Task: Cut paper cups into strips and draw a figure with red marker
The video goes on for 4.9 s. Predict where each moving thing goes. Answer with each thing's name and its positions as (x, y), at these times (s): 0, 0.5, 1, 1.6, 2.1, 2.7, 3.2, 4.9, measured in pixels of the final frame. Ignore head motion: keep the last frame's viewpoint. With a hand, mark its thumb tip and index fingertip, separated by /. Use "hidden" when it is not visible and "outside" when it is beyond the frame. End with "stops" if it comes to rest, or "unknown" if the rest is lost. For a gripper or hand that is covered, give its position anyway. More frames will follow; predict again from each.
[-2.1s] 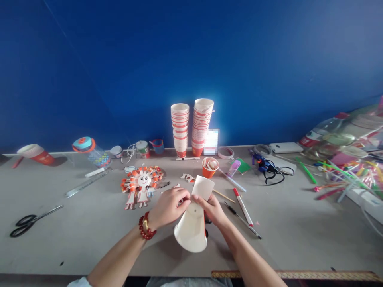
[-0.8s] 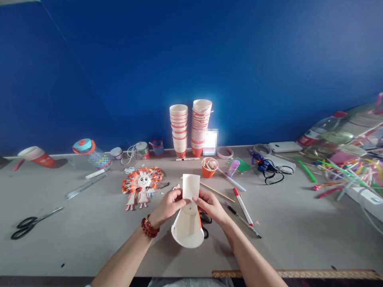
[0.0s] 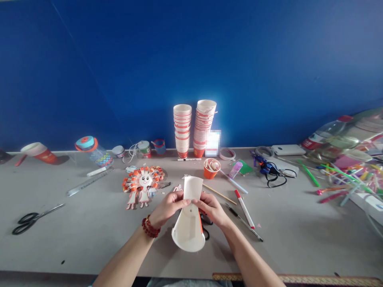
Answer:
cut orange paper cup with flap: (190, 219) (193, 213) (194, 199) (180, 190) (179, 192) (180, 199) (181, 199) hidden
black-handled scissors: (204, 223) (204, 223) (204, 223) (195, 221) (199, 220) (197, 214) (198, 215) (185, 197)
right hand: (194, 200)/(191, 205) (196, 195)/(192, 199) (202, 190)/(201, 198) (206, 229)/(205, 222) (208, 223)/(209, 224) (204, 216)/(206, 218) (207, 218)/(209, 218) (194, 201)/(195, 195)

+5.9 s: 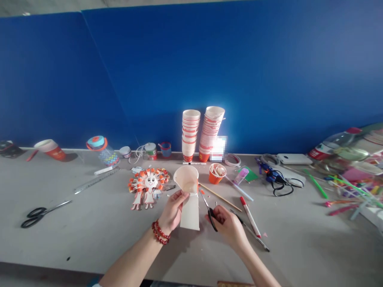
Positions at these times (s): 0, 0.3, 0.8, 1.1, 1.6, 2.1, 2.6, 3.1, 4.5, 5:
cut orange paper cup with flap: (188, 190) (185, 190) (185, 192) (185, 191) (186, 190) (186, 192) (186, 193) (188, 194) (193, 192) (196, 195)
black-handled scissors: (209, 212) (214, 225) (213, 229) (213, 228) (213, 229) (213, 230) (212, 232) (213, 230) (218, 219) (218, 214)
right hand: (207, 216)/(217, 221) (212, 231)/(218, 234) (212, 237)/(219, 238) (211, 238)/(218, 238) (210, 239)/(219, 239) (209, 238)/(222, 240) (207, 243)/(221, 242) (206, 233)/(223, 238) (206, 224)/(209, 218) (206, 221)/(212, 210)

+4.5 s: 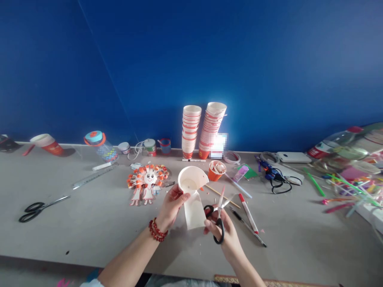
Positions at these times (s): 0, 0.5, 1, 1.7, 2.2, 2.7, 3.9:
cut orange paper cup with flap: (193, 189) (196, 192) (194, 189) (183, 191) stops
black-handled scissors: (217, 215) (217, 211) (225, 207) (227, 201) (210, 229) stops
left hand: (190, 194)/(189, 188) (183, 189)/(185, 191) (174, 181)/(185, 189) (170, 179)/(184, 181) stops
right hand: (205, 220)/(208, 214) (205, 217)/(211, 206) (212, 211)/(217, 203) (221, 200)/(221, 206) (203, 238)/(216, 238) (204, 239)/(219, 240) (202, 237)/(222, 238)

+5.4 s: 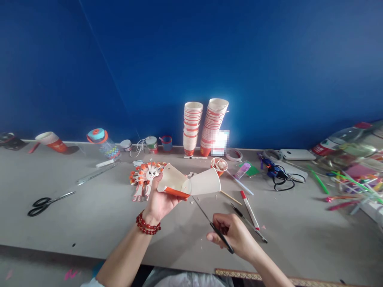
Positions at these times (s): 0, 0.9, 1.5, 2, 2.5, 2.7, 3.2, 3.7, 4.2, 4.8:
cut orange paper cup with flap: (183, 183) (184, 188) (181, 181) (190, 196) (191, 199) (200, 194) (200, 192) (198, 189) (196, 185) (200, 194)
black-handled scissors: (214, 226) (217, 226) (218, 214) hidden hidden hidden hidden hidden hidden (205, 212)
left hand: (164, 173)/(179, 171) (168, 174)/(180, 174) (163, 169)/(178, 168) (173, 180)/(183, 176) (185, 184)/(197, 185) (180, 178)/(193, 182) (199, 193)/(199, 187) (198, 193)/(199, 190) (196, 191)/(195, 193) (197, 192)/(197, 188)
right hand: (204, 234)/(223, 236) (213, 228)/(229, 235) (215, 217)/(222, 214) (206, 198)/(209, 194) (200, 199)/(201, 199) (199, 194)/(199, 195) (202, 193)/(203, 194) (201, 193)/(205, 195) (200, 193)/(204, 194) (200, 193)/(199, 196)

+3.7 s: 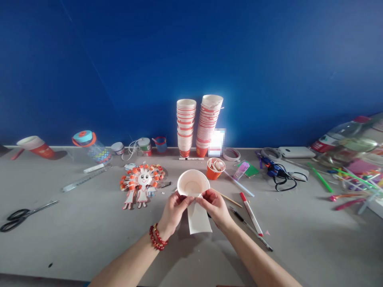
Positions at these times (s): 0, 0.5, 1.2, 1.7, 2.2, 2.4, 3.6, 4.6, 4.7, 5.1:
cut orange paper cup with flap: (194, 192) (191, 189) (195, 198) (195, 199) (190, 197) (198, 192) (177, 177) (179, 186) stops
right hand: (196, 197)/(201, 199) (196, 197)/(200, 198) (195, 198)/(195, 201) (196, 198)/(193, 200) (197, 197)/(198, 200) (200, 192)/(202, 200) (189, 205)/(192, 215) (190, 201)/(194, 215) (190, 201)/(193, 214) (192, 198)/(197, 212)

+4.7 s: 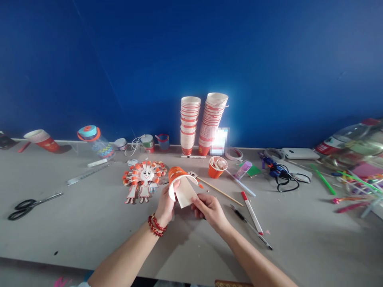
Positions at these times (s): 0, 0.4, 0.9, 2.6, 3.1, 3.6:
cut orange paper cup with flap: (181, 183) (181, 183) (189, 178) (184, 187) (182, 191) (193, 197)
left hand: (180, 180)/(183, 182) (182, 181)/(185, 184) (197, 194)/(196, 200) (187, 184)/(185, 178) (186, 184)/(188, 189) (189, 192)/(190, 196)
right hand: (192, 197)/(194, 210) (194, 194)/(198, 209) (197, 191)/(201, 205) (193, 200)/(202, 219) (189, 208)/(193, 208) (199, 195)/(196, 187)

